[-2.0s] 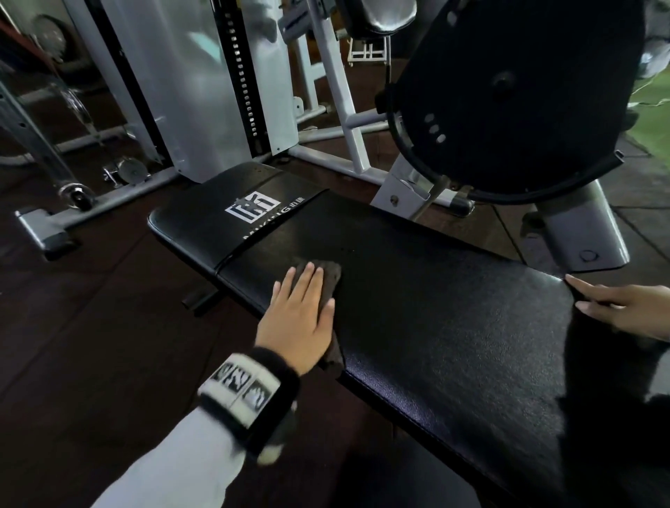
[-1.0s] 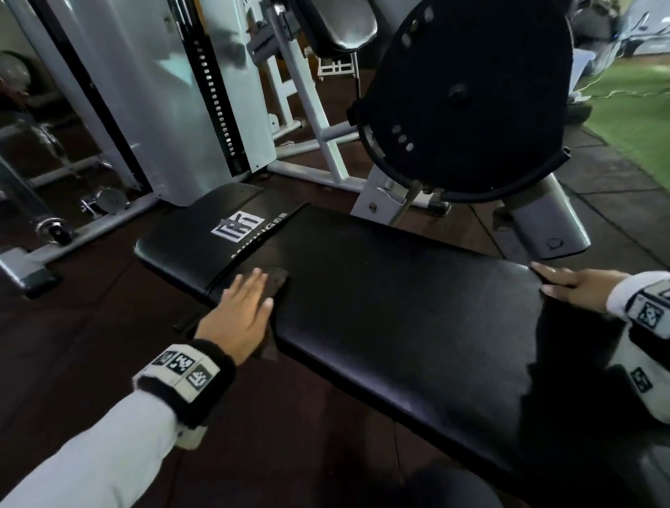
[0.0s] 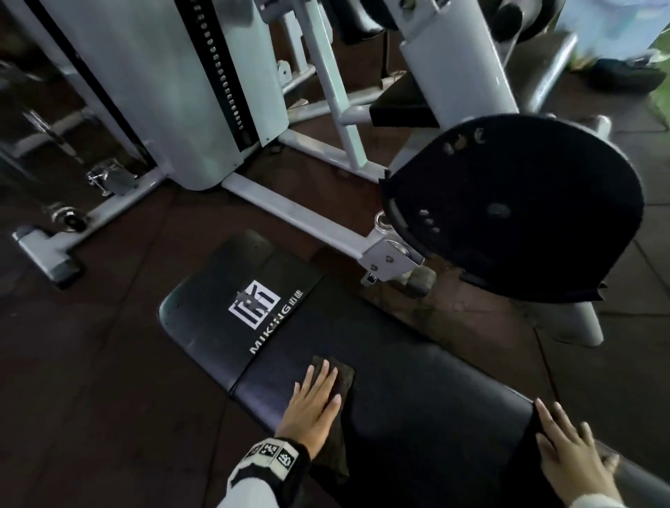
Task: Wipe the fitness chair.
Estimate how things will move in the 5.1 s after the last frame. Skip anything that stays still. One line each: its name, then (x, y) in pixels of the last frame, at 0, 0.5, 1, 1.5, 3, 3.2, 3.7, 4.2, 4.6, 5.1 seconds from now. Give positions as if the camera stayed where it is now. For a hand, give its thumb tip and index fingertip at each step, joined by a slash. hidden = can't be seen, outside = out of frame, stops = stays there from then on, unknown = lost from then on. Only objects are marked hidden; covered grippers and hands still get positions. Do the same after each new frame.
dark gray cleaning cloth: (331, 403) (318, 397) (352, 398) (402, 329) (366, 311) (396, 329) (338, 292) (278, 279) (326, 295) (283, 306)
left hand: (337, 401)/(332, 363) (259, 392)/(263, 353) (258, 382)/(238, 342) (256, 383)/(239, 339) (231, 349)/(214, 325) (223, 353)/(187, 322) (227, 356)/(186, 327) (228, 361)/(189, 328) (228, 358)/(187, 327) (231, 363)/(195, 333)
right hand: (533, 439)/(534, 402) (294, 436)/(317, 408) (334, 415)/(334, 392) (388, 338)/(391, 316) (358, 320)/(357, 295) (392, 327)/(395, 307) (336, 287)/(333, 274) (285, 311)/(262, 289) (329, 321)/(308, 299) (291, 331)/(267, 322)

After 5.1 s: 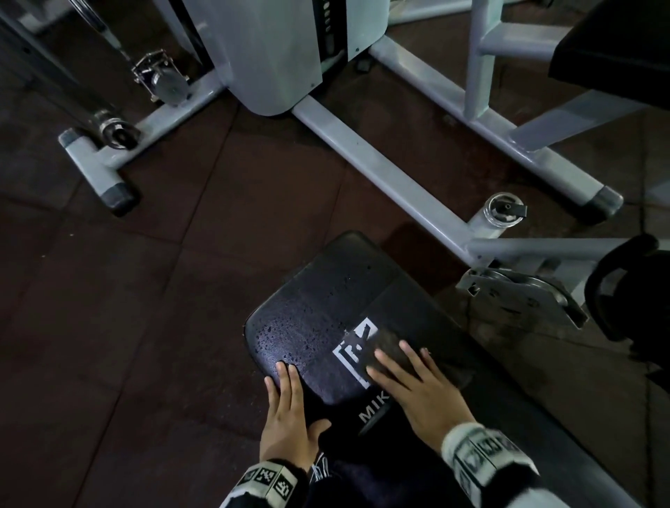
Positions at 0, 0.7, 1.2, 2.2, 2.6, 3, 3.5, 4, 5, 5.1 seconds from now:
dark gray cleaning cloth: (400, 359) (433, 344) (470, 396) (403, 451) (452, 395) (459, 418) (376, 400) (363, 419) (272, 344) (276, 365)
left hand: (332, 419)/(289, 369) (330, 411)/(281, 367) (330, 413)/(286, 366) (327, 416)/(288, 363) (324, 424)/(288, 371) (316, 433)/(290, 388) (376, 424)/(356, 397) (376, 449)/(363, 401) (275, 335)/(249, 308) (284, 359)/(253, 333)
right hand: (413, 405)/(376, 372) (425, 390)/(402, 343) (457, 435)/(438, 388) (372, 507)/(355, 457) (440, 414)/(414, 375) (458, 460)/(449, 417) (422, 414)/(420, 377) (467, 406)/(499, 371) (462, 399)/(496, 369) (461, 399)/(497, 370)

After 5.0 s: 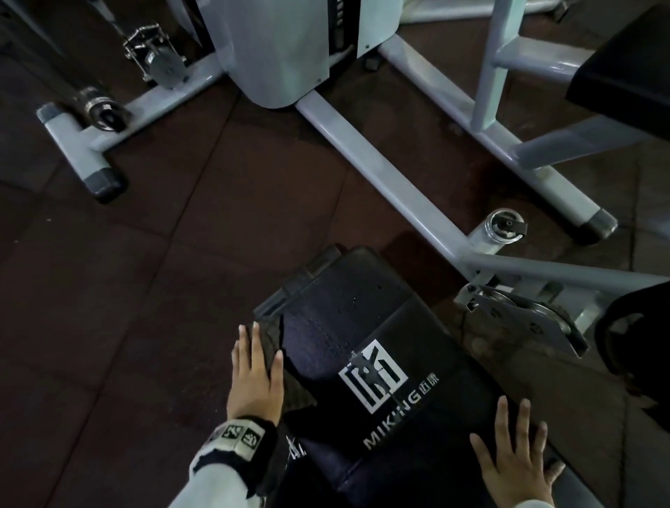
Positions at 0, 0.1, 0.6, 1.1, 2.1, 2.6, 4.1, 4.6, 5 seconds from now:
dark gray cleaning cloth: (275, 362) (279, 385) (329, 375) (299, 416) (323, 386) (349, 395) (365, 370) (372, 275) (346, 357)
left hand: (279, 353)/(252, 323) (288, 379)/(256, 350) (338, 381)/(330, 349) (314, 415)/(298, 380) (343, 397)/(319, 365) (303, 391)/(286, 356) (299, 401)/(259, 358) stops
right hand: (469, 429)/(504, 400) (468, 428)/(505, 400) (467, 434)/(504, 400) (469, 430)/(507, 398) (470, 428)/(509, 397) (372, 406)/(383, 386) (353, 397)/(347, 362) (363, 291)/(357, 267) (334, 386)/(328, 362)

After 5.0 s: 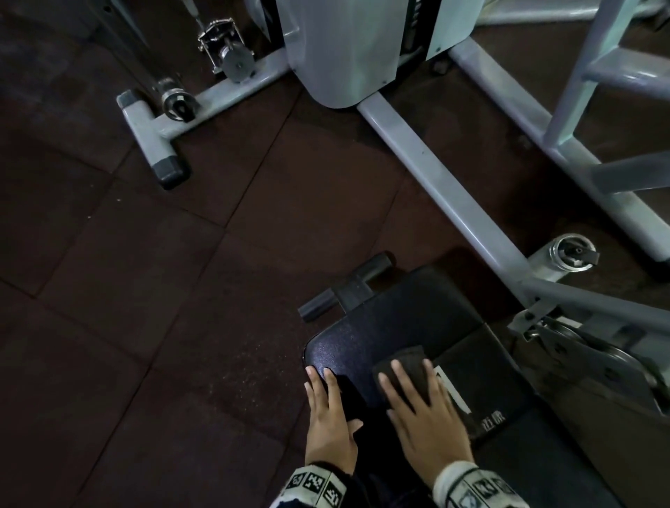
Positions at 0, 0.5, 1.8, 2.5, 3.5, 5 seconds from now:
dark gray cleaning cloth: (407, 379) (431, 281) outside (462, 323) (360, 302) (322, 376)
left hand: (355, 417)/(320, 367) (357, 410)/(320, 364) (375, 430)/(347, 374) (379, 430)/(347, 374) (379, 434)/(350, 375) (331, 384)/(297, 359)
right hand: (394, 408)/(386, 381) (410, 293)/(410, 263) (611, 486)/(598, 465) (463, 302)/(462, 287) (351, 324)/(342, 311) (485, 389)/(492, 352)

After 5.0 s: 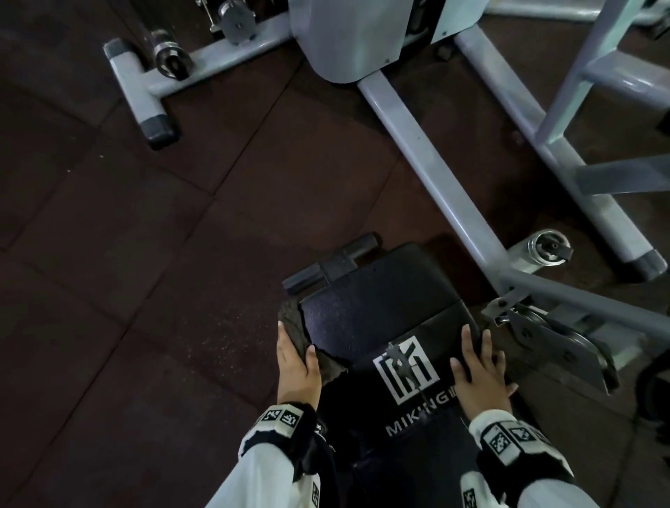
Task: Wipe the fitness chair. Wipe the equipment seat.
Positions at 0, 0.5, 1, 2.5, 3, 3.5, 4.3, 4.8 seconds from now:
dark gray cleaning cloth: (303, 339) (354, 456) (305, 347) hidden hidden hidden hidden hidden
left hand: (311, 347)/(279, 322) (358, 453)/(322, 430) (308, 348)/(274, 332) unknown

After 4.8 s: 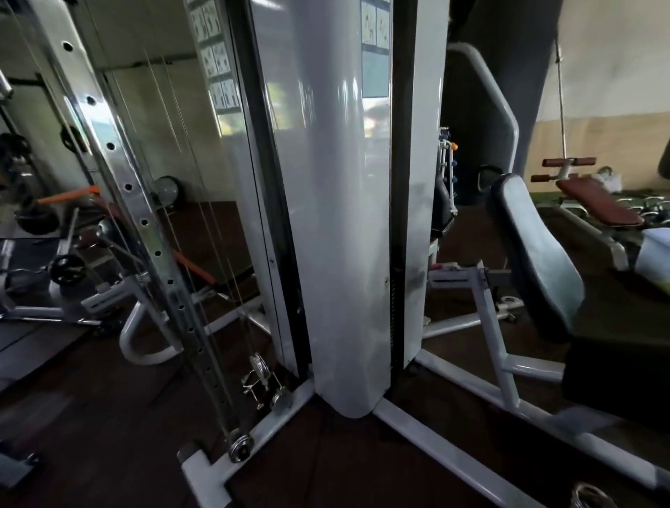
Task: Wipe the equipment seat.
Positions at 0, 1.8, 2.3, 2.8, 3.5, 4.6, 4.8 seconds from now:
dark gray cleaning cloth: hidden hidden hidden hidden (667, 386) outside (659, 392)

